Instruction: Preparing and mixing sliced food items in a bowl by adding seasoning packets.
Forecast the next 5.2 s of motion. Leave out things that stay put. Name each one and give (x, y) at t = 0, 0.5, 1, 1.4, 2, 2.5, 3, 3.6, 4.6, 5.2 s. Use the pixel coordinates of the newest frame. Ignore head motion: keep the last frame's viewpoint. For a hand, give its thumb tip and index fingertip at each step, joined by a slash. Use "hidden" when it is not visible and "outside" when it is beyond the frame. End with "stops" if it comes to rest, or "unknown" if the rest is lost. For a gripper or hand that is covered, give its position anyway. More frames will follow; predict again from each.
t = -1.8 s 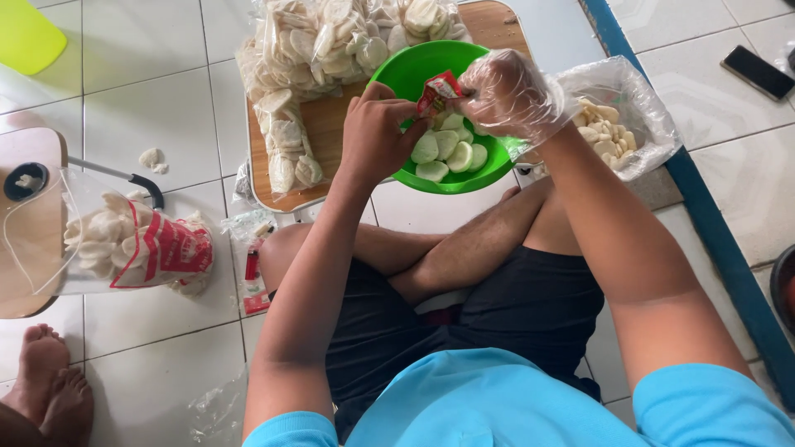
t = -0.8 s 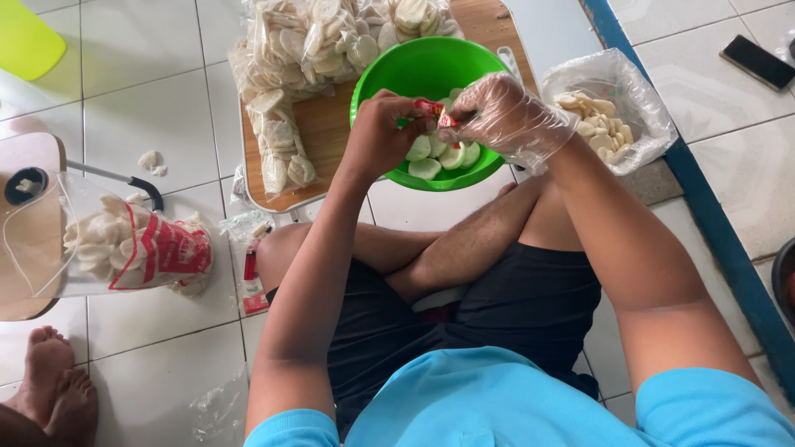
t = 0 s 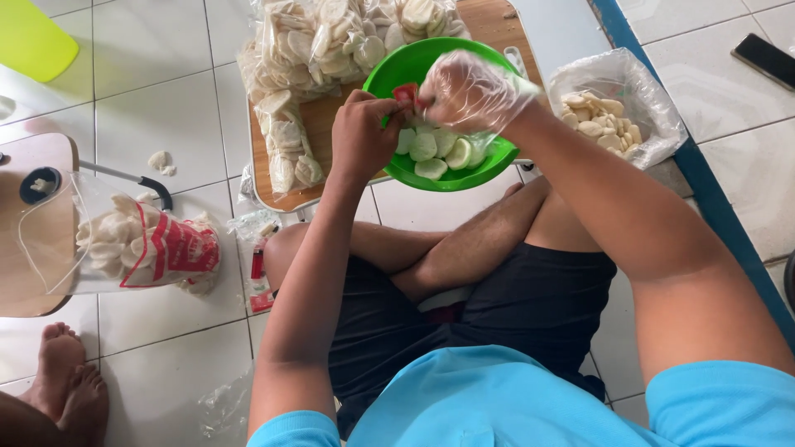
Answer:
red seasoning packet: (406, 98) (425, 86) (447, 92) (444, 93) (421, 98) (423, 116) (427, 116) (438, 103) (439, 111) (434, 122)
left hand: (403, 115)/(403, 109) (420, 113)/(413, 100) (433, 115)/(428, 107) (429, 115)/(425, 104) (422, 109)/(416, 92) (442, 136)/(432, 107) (443, 131)/(437, 113) (435, 120)/(429, 116) (432, 122)/(433, 121) (436, 124)/(439, 123)
right hand: (436, 108)/(437, 116) (438, 93)/(454, 90) (453, 121)/(461, 114) (449, 128)/(463, 117) (438, 122)/(446, 107) (442, 114)/(451, 112) (448, 117)/(448, 114) (452, 91)/(454, 86) (457, 98)/(454, 97) (453, 133)/(444, 130)

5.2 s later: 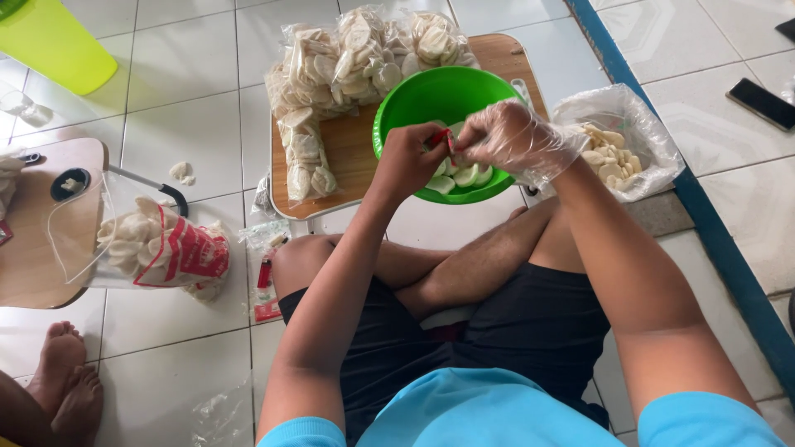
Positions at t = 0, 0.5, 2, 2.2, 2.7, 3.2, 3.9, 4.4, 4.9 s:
green plastic bowl: (447, 135) (447, 135) (447, 135) (447, 135) (447, 135) (447, 135) (461, 136) (467, 140) (453, 210)
red seasoning packet: (445, 142) (440, 117) (450, 123) (451, 134) (449, 120) (445, 127) (520, 87) (538, 113) (504, 129)
batch of white food slices: (456, 174) (456, 174) (456, 174) (456, 174) (456, 174) (456, 174) (456, 174) (470, 148) (452, 201)
left hand: (447, 143)/(449, 143) (434, 130)/(437, 131) (439, 133)/(437, 128) (440, 136)/(437, 121) (435, 130)/(432, 101) (433, 133)/(431, 101) (411, 128)/(395, 97) (428, 169)/(405, 157) (396, 232)/(393, 195)
right hand: (461, 152)/(453, 149) (459, 131)/(463, 122) (445, 130)/(456, 129) (446, 153)/(454, 147) (459, 126)/(463, 110) (444, 145)/(443, 138) (530, 95)/(523, 98) (536, 120)/(535, 125) (531, 102)/(552, 96)

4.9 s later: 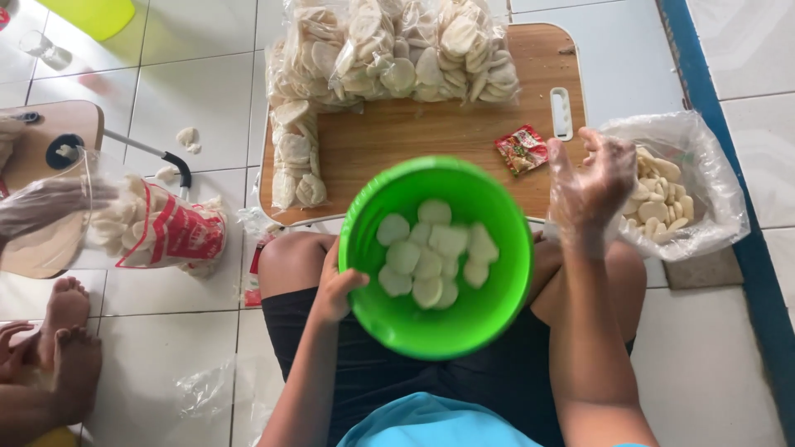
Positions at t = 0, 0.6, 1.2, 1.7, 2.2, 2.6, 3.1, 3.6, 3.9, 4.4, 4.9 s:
green plastic bowl: (436, 257) (395, 291) (371, 277) (381, 277) (387, 284) (384, 280) (387, 282) (385, 283) (391, 282) stops
batch of white food slices: (434, 252) (388, 298) (393, 291) (382, 267) (414, 291) (382, 264) (372, 260) (399, 267) (400, 270) (387, 262) (405, 275)
left hand: (365, 280)/(368, 234) (343, 286)/(361, 246) (329, 273)/(337, 253) (336, 269)/(342, 250) (344, 274)/(351, 253) stops
right hand: (549, 138)/(580, 130) (372, 321)/(379, 264) (378, 329)/(385, 264) (352, 308)/(368, 250) (401, 266)/(413, 235) (396, 260)/(383, 243) (347, 271)/(362, 254) (388, 262)/(403, 255) (402, 314)/(386, 257) (370, 258)/(391, 248) (396, 277)/(395, 259)

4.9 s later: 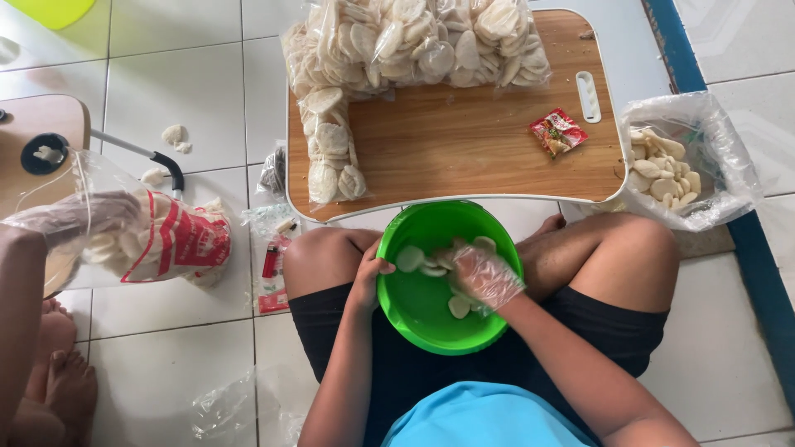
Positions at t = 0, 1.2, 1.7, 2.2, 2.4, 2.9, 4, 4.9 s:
green plastic bowl: (450, 277) (460, 278) (449, 280) (425, 291) (423, 291) (452, 267) (460, 262) (462, 262)
batch of white food slices: (445, 268) (452, 264) (466, 293) (448, 282) (451, 273) (441, 272) (444, 271) (448, 269)
left hand: (391, 271)/(400, 245) (398, 274)/(409, 240) (387, 266)/(394, 236) (357, 264)/(364, 257) (352, 262)/(354, 262) (391, 229)/(395, 230) (405, 226)/(399, 228) (408, 221)/(401, 225)
right hand: (440, 271)/(436, 253) (435, 326)/(414, 255) (474, 252)/(464, 260) (453, 284)/(436, 273) (455, 293)/(440, 269) (456, 311)/(435, 278) (463, 316)/(439, 286) (464, 305)/(443, 274)

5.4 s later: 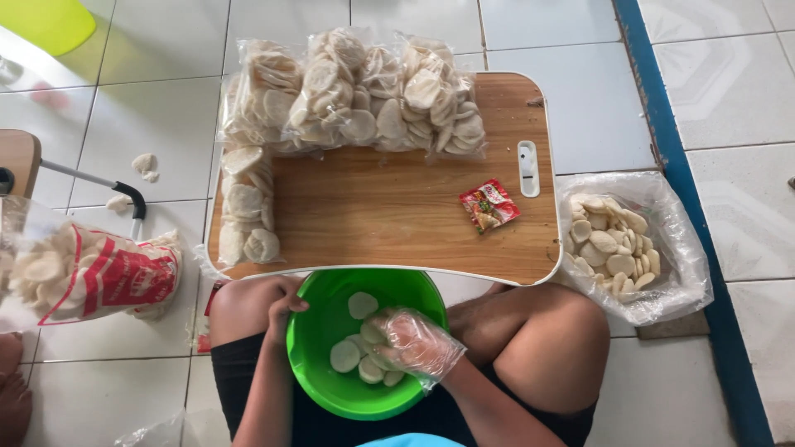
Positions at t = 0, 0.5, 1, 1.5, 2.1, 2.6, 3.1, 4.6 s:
batch of white food slices: (366, 345) (367, 353) (356, 354) (382, 347) (364, 351) (341, 342) (371, 348) (355, 345)
left hand: (297, 304)/(308, 296) (302, 313)/(326, 298) (298, 315)/(316, 298) (303, 317)/(324, 286) (294, 325)/(314, 292) (295, 325)/(315, 290) (301, 323)/(320, 289) (300, 319)/(319, 284)
right hand: (377, 352)/(376, 335) (369, 324)/(366, 306) (342, 351)/(350, 293) (379, 319)/(376, 299) (361, 324)/(357, 302) (332, 379)/(319, 332) (378, 343)/(362, 299) (360, 385)/(357, 323)

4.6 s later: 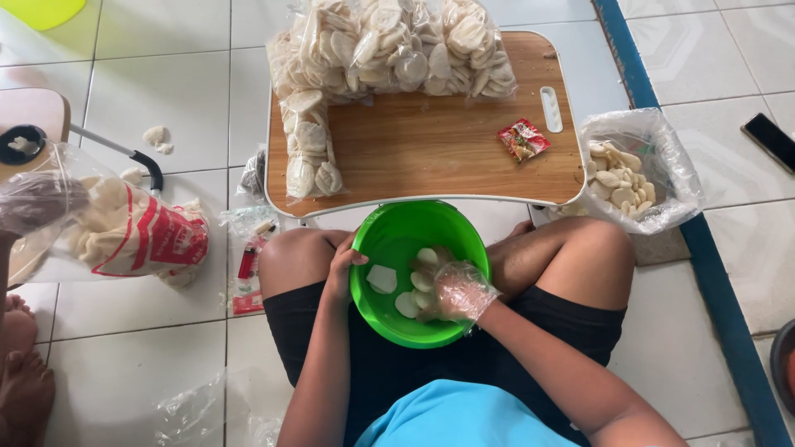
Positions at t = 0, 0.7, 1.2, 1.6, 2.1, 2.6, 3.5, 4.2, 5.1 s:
batch of white food slices: (412, 284) (409, 272) (424, 293) (408, 289) (415, 289) (408, 291) (414, 284) (388, 279) (411, 274)
left hand: (363, 260)/(375, 229) (368, 268)/(379, 225) (371, 269)/(381, 229) (372, 269)/(382, 228) (372, 269)/(380, 227) (369, 270)/(377, 228) (367, 268)/(380, 235) (366, 274)/(379, 239) (366, 278)/(378, 241)
right hand: (422, 319)/(411, 265) (389, 305)/(389, 259) (426, 282)/(412, 256) (399, 301)/(401, 261) (422, 300)/(420, 253) (401, 269)/(409, 248) (416, 279)/(417, 257) (388, 300)/(379, 267) (398, 277)/(400, 238)

